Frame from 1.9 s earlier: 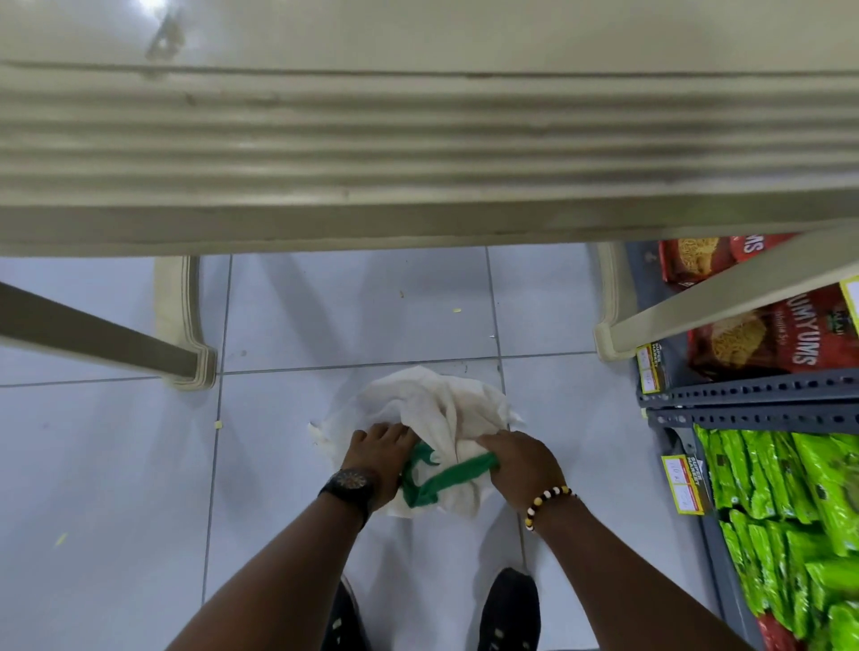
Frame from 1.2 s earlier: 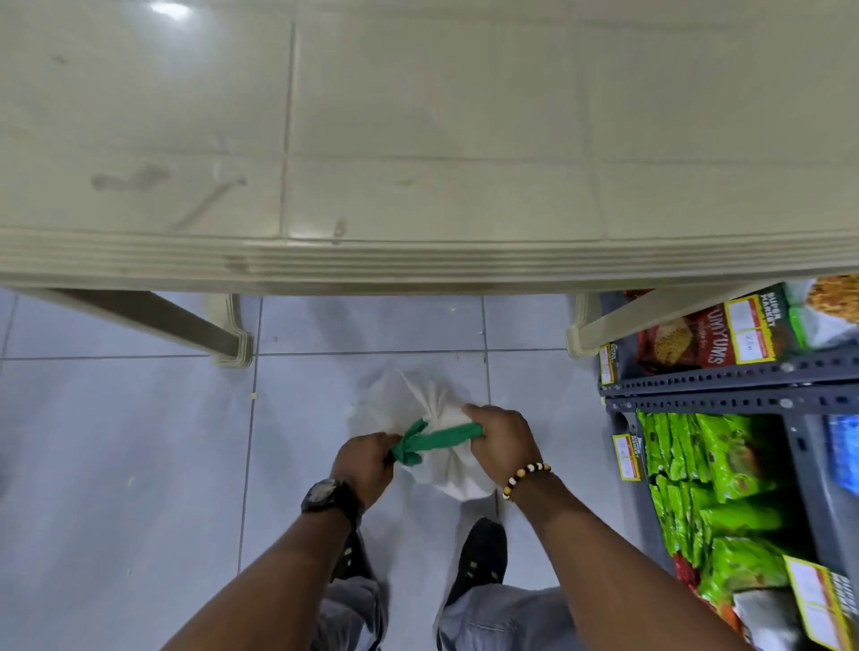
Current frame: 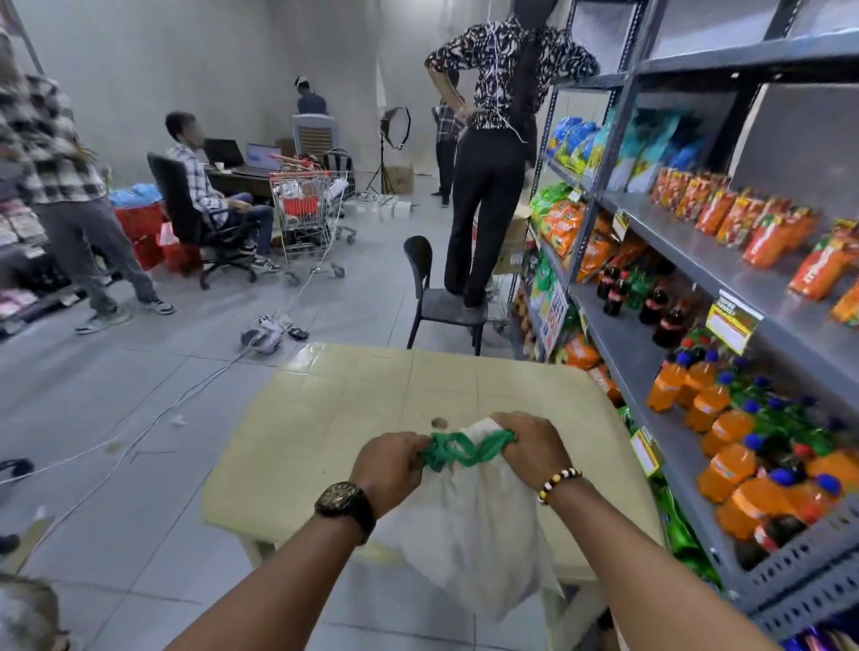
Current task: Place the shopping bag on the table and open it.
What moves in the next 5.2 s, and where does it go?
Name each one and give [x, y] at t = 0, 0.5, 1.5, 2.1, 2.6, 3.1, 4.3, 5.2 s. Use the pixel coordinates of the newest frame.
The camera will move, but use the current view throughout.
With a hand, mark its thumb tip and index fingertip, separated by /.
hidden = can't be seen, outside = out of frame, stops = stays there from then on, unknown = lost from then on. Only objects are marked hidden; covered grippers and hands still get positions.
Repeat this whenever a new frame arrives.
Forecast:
white cloth bag with green handles: [472, 523] [441, 450] [448, 470] [449, 470] [448, 478] [450, 481] [435, 491] [428, 484]
left hand: [415, 458]/[429, 447] [401, 396]/[415, 394] [418, 416]/[415, 419] [366, 450]/[370, 443] [435, 408]/[430, 413] [428, 411]/[432, 414] [400, 446]/[405, 429] [396, 486]/[401, 478]
right hand: [508, 442]/[491, 426] [473, 385]/[461, 373] [487, 419]/[471, 413] [529, 428]/[527, 424] [467, 418]/[461, 411] [482, 420]/[480, 417] [459, 439]/[452, 433] [500, 449]/[522, 434]

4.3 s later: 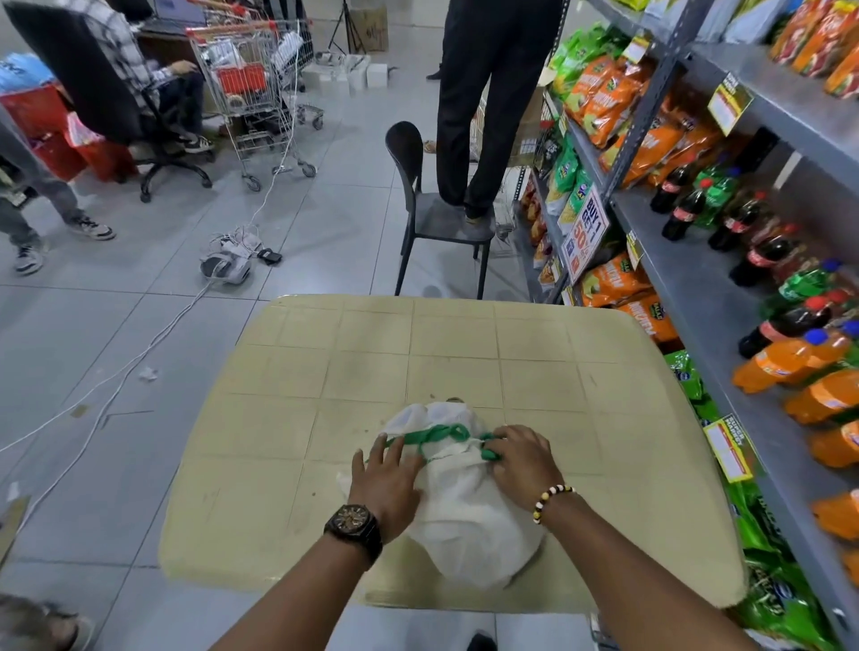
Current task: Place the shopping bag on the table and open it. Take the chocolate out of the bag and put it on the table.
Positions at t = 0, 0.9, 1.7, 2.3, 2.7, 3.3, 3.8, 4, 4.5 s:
purple Hide & Seek packet: hidden hidden [458, 475] [458, 475] [458, 475] [453, 463] [460, 440] [443, 387] [364, 375]
left hand: [413, 491]/[417, 458] [415, 581]/[420, 554] [418, 449]/[413, 452] [382, 444]/[356, 416] [350, 515]/[328, 493] [352, 514]/[340, 480] [355, 508]/[344, 468] stops
right hand: [493, 467]/[482, 456] [552, 484]/[579, 455] [514, 419]/[511, 414] [503, 413]/[503, 389] [522, 464]/[528, 438] [439, 467]/[473, 450] [447, 455]/[457, 445] [435, 408]/[446, 388] [378, 380]/[369, 370]

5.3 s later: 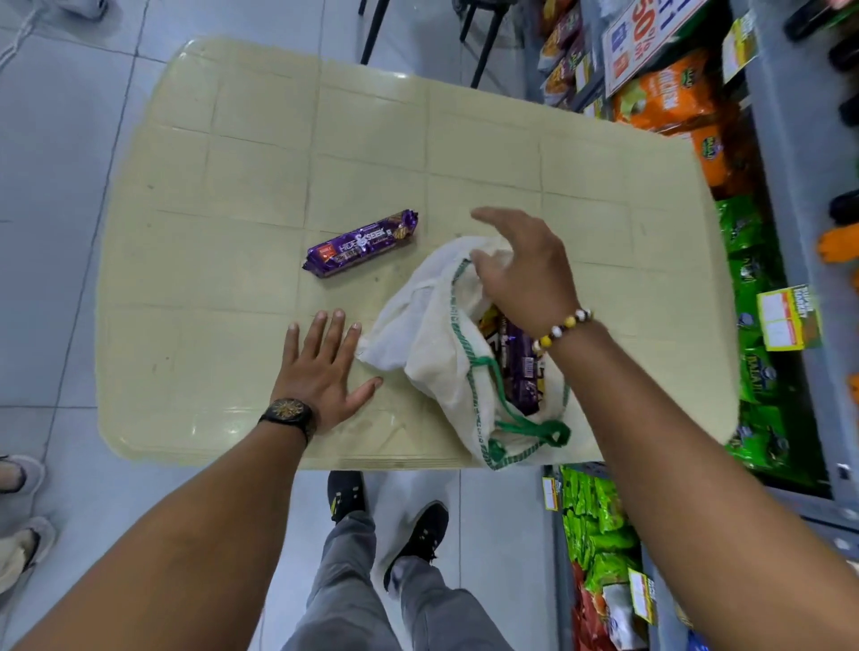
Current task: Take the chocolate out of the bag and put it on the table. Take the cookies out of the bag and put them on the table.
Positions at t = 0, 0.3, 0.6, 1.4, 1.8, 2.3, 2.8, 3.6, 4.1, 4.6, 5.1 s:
white cloth bag with green handles: [456, 352] [456, 352] [456, 352] [456, 352] [456, 352] [456, 352] [475, 346] [488, 349] [482, 355] [486, 359] [493, 365]
purple Hide & Seek packet: [521, 362] [524, 333] [522, 330] [496, 171] [480, 218] [490, 224] stops
left hand: [374, 377]/[351, 326] [374, 376]/[352, 326] [374, 377]/[352, 325] [374, 378]/[353, 325] [375, 377]/[353, 325] [375, 377]/[351, 328] [412, 291]/[399, 279] [486, 457]/[518, 391] [467, 454]/[490, 421] [486, 458]/[479, 422] [467, 375]/[468, 332]
right hand: [481, 255]/[477, 217] [514, 344]/[529, 308] [505, 353]/[528, 332] [513, 201]/[515, 152] [491, 236]/[489, 205] [559, 266]/[570, 229] [556, 379]/[590, 348] [609, 396]/[622, 367] [591, 324]/[586, 326] [603, 353]/[620, 351] [609, 421]/[627, 410]

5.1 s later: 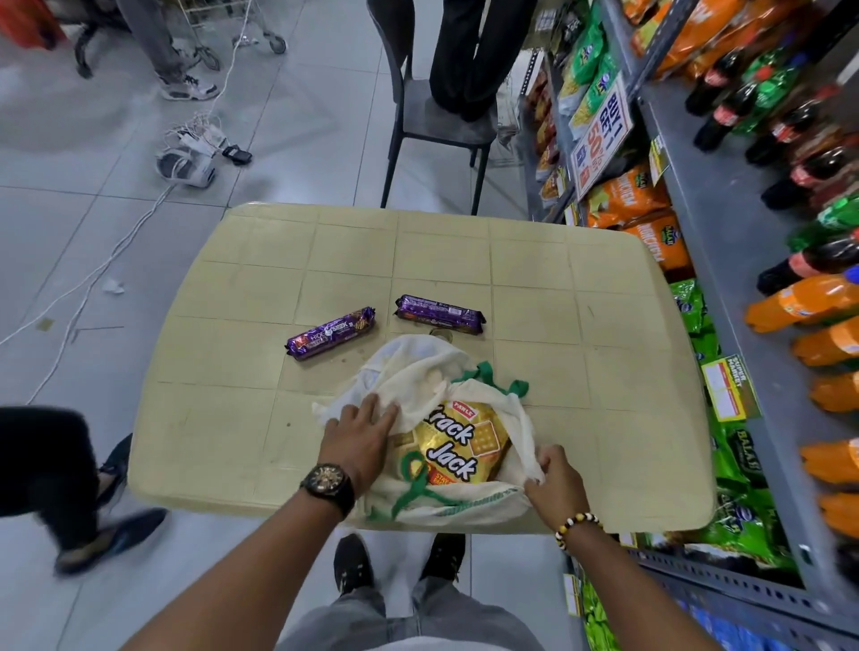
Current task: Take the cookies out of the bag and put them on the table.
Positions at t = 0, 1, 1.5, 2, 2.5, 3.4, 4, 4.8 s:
gold Krack Jack biscuit pack: [454, 444] [454, 444] [454, 444] [454, 444] [435, 441] [428, 455] [400, 474] [497, 332]
left hand: [388, 436]/[393, 401] [381, 479]/[380, 454] [376, 424]/[369, 386] [354, 408]/[351, 369] [412, 452]/[398, 439] [391, 439]/[408, 439] [364, 469]/[373, 455] [464, 290]/[484, 312]
right hand: [531, 485]/[544, 474] [514, 454]/[514, 432] [512, 395]/[494, 384] [508, 411]/[498, 406] [497, 424]/[485, 409] [462, 427]/[461, 434] [444, 459]/[436, 458] [539, 332]/[528, 333]

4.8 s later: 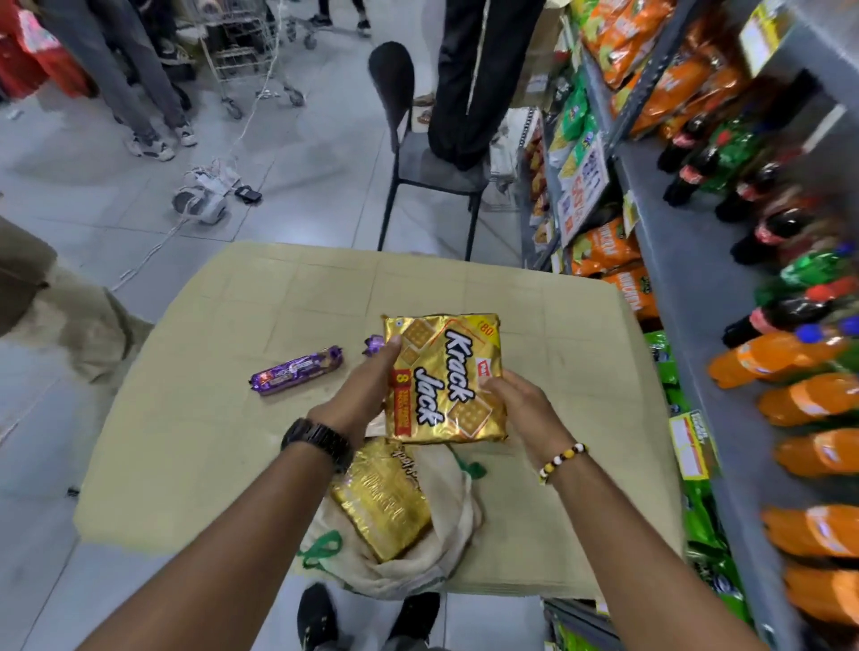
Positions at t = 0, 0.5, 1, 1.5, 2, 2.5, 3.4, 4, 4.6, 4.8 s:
gold Krack Jack biscuit pack: [443, 377] [520, 382] [515, 398] stops
gold Krack Jack biscuit pack: [381, 497] [381, 497] [381, 497] [381, 497] [332, 509] [349, 497] [315, 545] [459, 621] [717, 543] [679, 518]
left hand: [402, 336]/[423, 358] [496, 336]/[506, 359] [487, 349]/[483, 368] [373, 435]/[380, 439] [359, 486]/[342, 478] [360, 492]/[362, 500] [333, 498]/[334, 488] [420, 509]/[441, 507] [539, 468]/[544, 478] [543, 450]/[548, 475]
right hand: [476, 381]/[470, 381] [547, 372]/[542, 385] [538, 387]/[542, 402] [442, 433]/[446, 406] [390, 508]/[386, 480] [417, 477]/[425, 459] [418, 487]/[411, 467] [556, 581]/[544, 564] [726, 542]/[690, 519] [675, 502]/[654, 493]

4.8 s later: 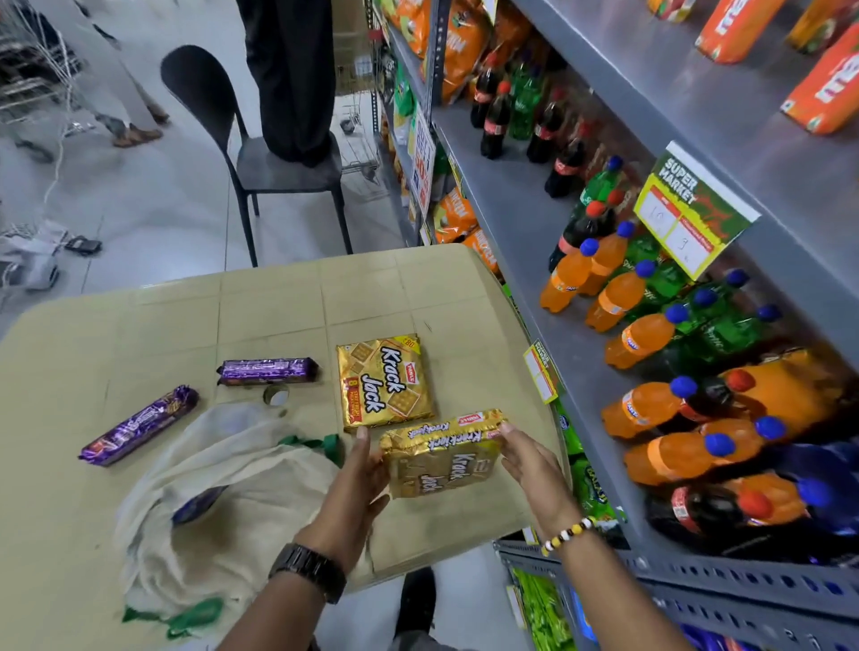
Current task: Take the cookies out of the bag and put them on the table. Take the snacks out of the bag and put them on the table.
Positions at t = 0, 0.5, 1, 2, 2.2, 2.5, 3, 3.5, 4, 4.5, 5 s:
white cloth bag with green handles: [228, 523] [228, 523] [228, 523] [236, 522] [226, 525] [219, 512] [203, 485] [212, 489] [201, 495] stops
gold Krack Jack biscuit pack: [444, 454] [477, 433] [483, 442] [447, 441] stops
left hand: [369, 427]/[399, 446] [418, 378]/[433, 416] [443, 393]/[460, 411] [126, 524]/[157, 509] [124, 531]/[127, 509] [158, 533]/[103, 497] [67, 500]/[67, 501] [65, 519]/[57, 513] [167, 511]/[126, 468] [179, 575]/[134, 551] [177, 580]/[133, 551]
right hand: [501, 432]/[479, 430] [511, 379]/[515, 416] [504, 402]/[506, 424] [216, 535]/[222, 519] [222, 493]/[223, 471] [210, 438]/[199, 434] [194, 409]/[181, 397] [234, 406]/[222, 399] [212, 460]/[187, 443] [235, 458]/[211, 448] [217, 455]/[193, 436]

